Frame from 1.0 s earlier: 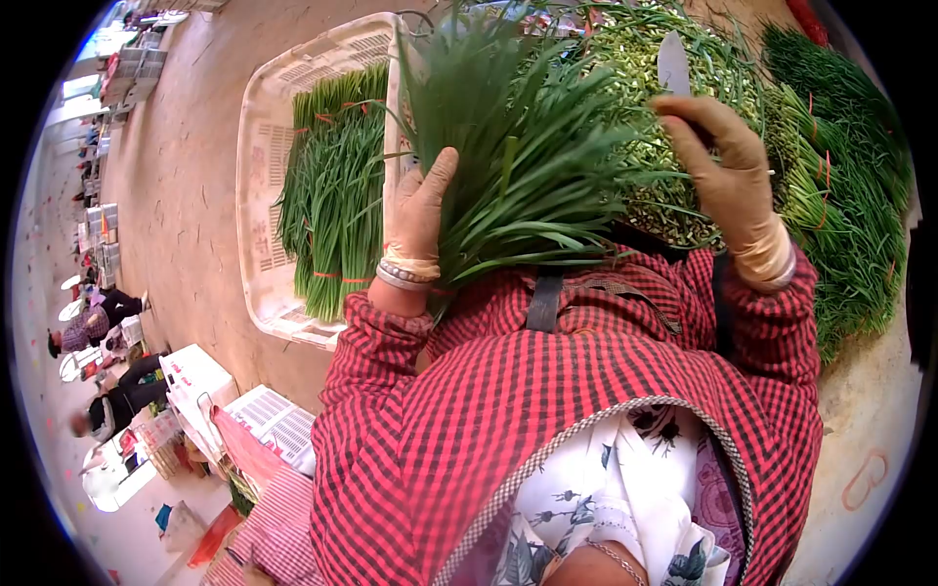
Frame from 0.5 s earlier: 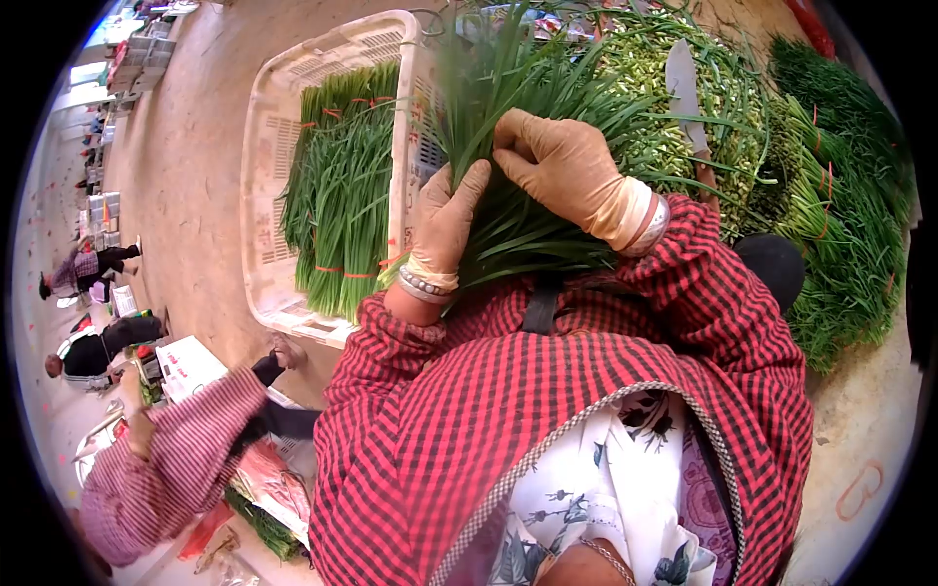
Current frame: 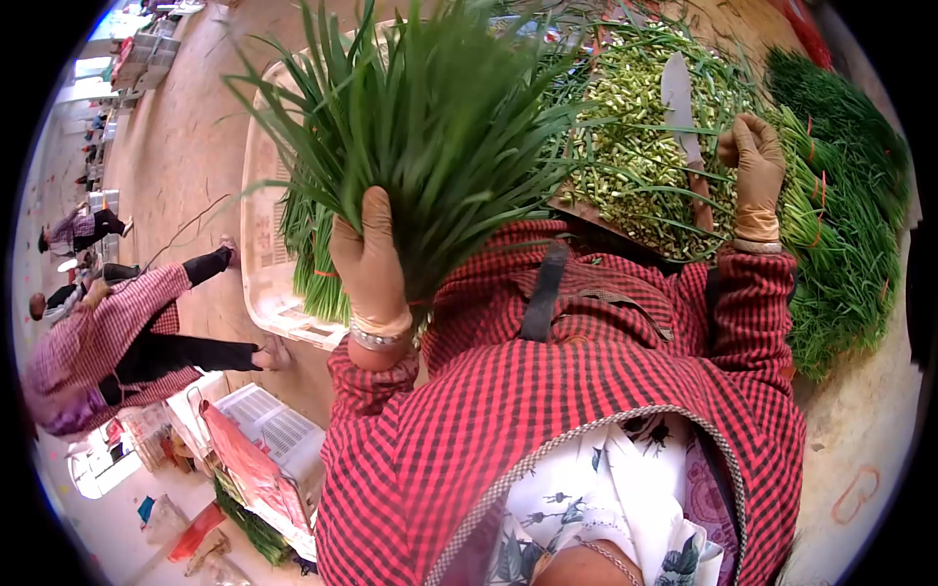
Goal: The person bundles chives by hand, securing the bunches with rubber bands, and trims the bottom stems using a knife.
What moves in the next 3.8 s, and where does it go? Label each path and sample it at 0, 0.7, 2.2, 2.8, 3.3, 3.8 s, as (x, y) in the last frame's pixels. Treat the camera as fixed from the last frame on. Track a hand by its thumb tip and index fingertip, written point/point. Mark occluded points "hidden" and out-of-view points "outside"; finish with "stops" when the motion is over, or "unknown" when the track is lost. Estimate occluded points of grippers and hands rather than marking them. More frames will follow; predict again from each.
bunch of chives tied with a red band: (410, 183) (520, 191) (512, 235) (496, 178) (439, 188) (445, 173)
left hand: (378, 190)/(366, 170) (486, 215)/(448, 175) (529, 266)/(517, 190) (399, 230)/(410, 206) (395, 175)/(419, 146) (428, 189)/(405, 154)
right hand: (724, 119)/(725, 115) (672, 153)/(662, 146) (550, 292)/(500, 206) (537, 222)/(536, 177) (513, 230)/(490, 164) (441, 187)/(440, 118)

